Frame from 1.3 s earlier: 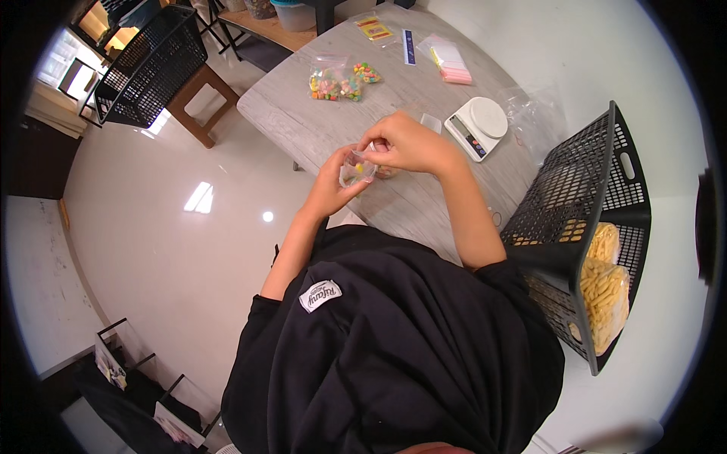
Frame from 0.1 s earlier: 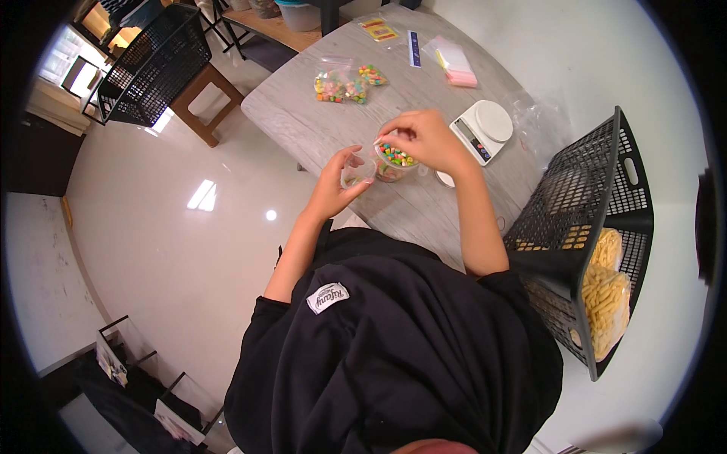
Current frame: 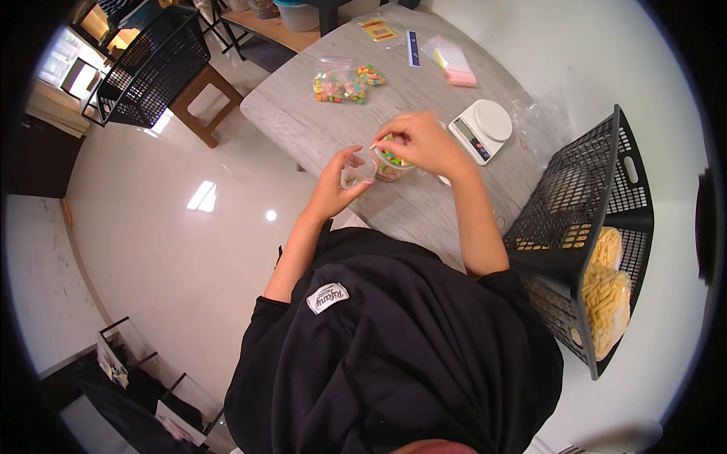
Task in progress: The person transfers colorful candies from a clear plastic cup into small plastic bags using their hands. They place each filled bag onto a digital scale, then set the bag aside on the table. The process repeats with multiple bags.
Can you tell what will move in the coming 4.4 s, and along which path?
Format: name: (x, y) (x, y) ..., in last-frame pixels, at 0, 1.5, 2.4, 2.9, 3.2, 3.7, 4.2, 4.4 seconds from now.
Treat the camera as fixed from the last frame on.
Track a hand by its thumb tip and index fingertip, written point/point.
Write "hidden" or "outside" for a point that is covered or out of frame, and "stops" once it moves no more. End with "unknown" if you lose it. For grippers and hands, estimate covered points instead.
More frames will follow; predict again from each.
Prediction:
right hand: (383, 149)/(380, 141) (382, 146)/(390, 138) (391, 161)/(381, 155) (390, 156)/(386, 149) (384, 145)/(383, 138) (396, 153)/(390, 149) (394, 157)/(378, 150) (396, 155)/(385, 147)

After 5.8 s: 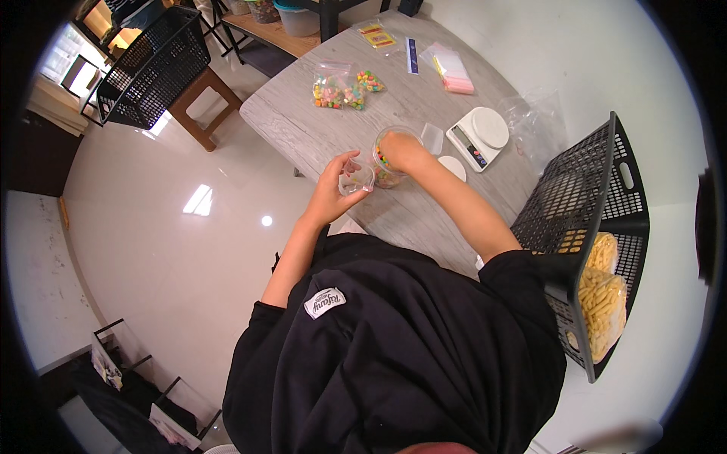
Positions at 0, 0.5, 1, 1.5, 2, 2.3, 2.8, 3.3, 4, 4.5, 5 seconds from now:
right hand: (392, 159)/(382, 158) (399, 166)/(394, 158) (395, 166)/(393, 157) (376, 180)/(372, 169) (385, 160)/(381, 154) (388, 168)/(384, 162) (391, 169)/(388, 169) (380, 174)/(384, 166) (378, 171)/(372, 159) (392, 154)/(387, 152) (393, 160)/(391, 158)

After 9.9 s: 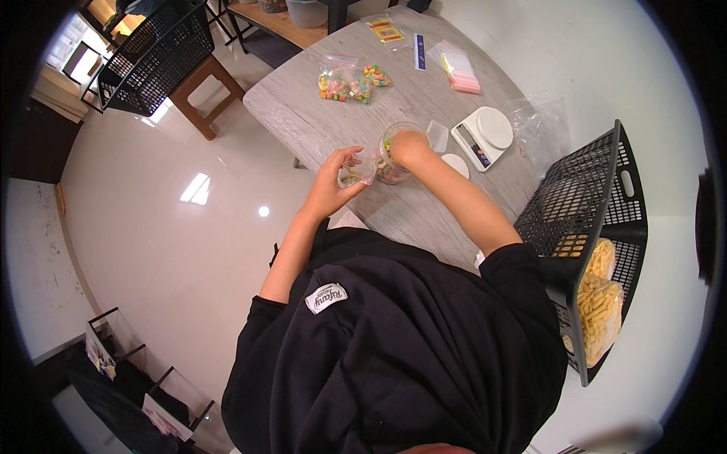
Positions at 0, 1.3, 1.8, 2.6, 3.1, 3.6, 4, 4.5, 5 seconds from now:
right hand: (397, 159)/(397, 153) (402, 164)/(400, 160) (397, 163)/(397, 158) (389, 179)/(390, 164) (386, 157)/(386, 152) (389, 156)/(387, 151) (388, 158)/(387, 150) (396, 159)/(391, 154) (381, 166)/(387, 155)

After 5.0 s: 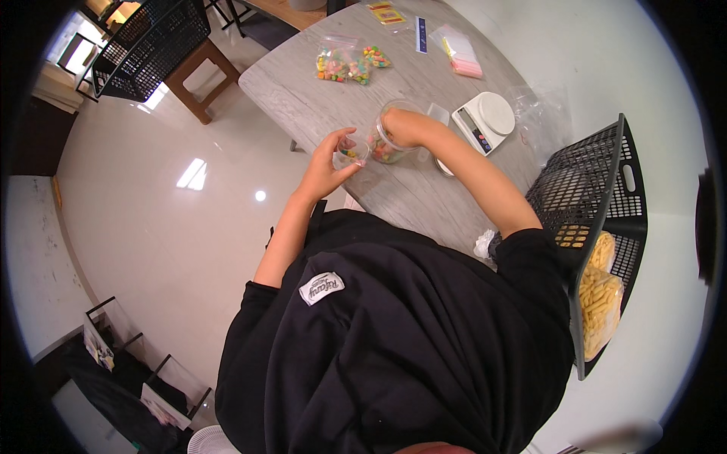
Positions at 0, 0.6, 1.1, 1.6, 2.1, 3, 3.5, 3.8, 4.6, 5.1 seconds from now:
small clear zip bag of candies: (350, 153) (346, 154) (343, 166) (352, 183) (369, 172) (379, 186) stops
left hand: (363, 164)/(354, 130) (360, 165)/(351, 131) (358, 176)/(344, 143) (368, 185)/(348, 155) (386, 180)/(367, 147) (399, 198)/(378, 161) stops
right hand: (380, 148)/(385, 137) (381, 149)/(384, 139) (378, 156)/(379, 141) (380, 141)/(381, 132) (391, 164)/(390, 150) (382, 140)/(378, 134) (382, 136)/(381, 134) (395, 127)/(399, 124) (389, 135)/(380, 130) (383, 132)/(386, 126)

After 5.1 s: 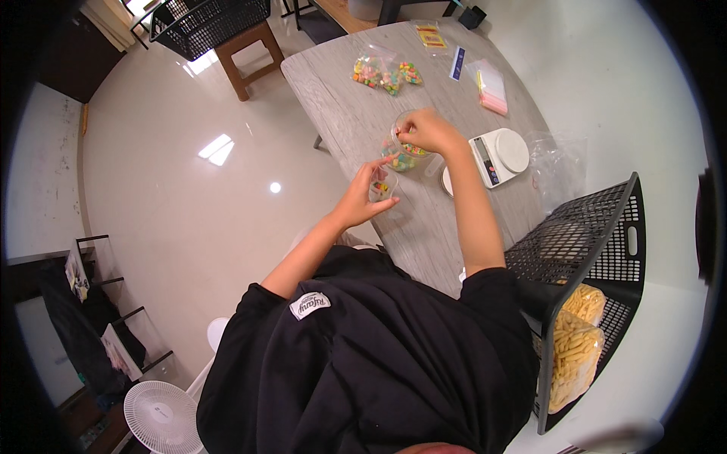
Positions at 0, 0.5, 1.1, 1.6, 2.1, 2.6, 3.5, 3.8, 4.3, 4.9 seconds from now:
small clear zip bag of candies: (382, 186) (383, 183) (375, 191) (368, 182) (380, 176) (392, 181) (524, 151) (518, 151) (515, 158) (515, 158)
left hand: (397, 201)/(386, 161) (397, 200)/(390, 161) (372, 175)/(367, 144) (368, 160)/(365, 129) (397, 181)/(370, 121) (379, 167)/(387, 157) (312, 386)/(403, 347) outside (273, 393)/(346, 327) (305, 179)/(324, 184)
right hand: (399, 140)/(404, 136) (404, 138)/(408, 132) (399, 149)/(400, 138) (396, 133)/(398, 129) (394, 171)/(387, 167) (430, 177)/(412, 171) (538, 166)/(536, 162) (531, 157)/(532, 155) (538, 177)/(536, 185) (537, 187)/(527, 190)

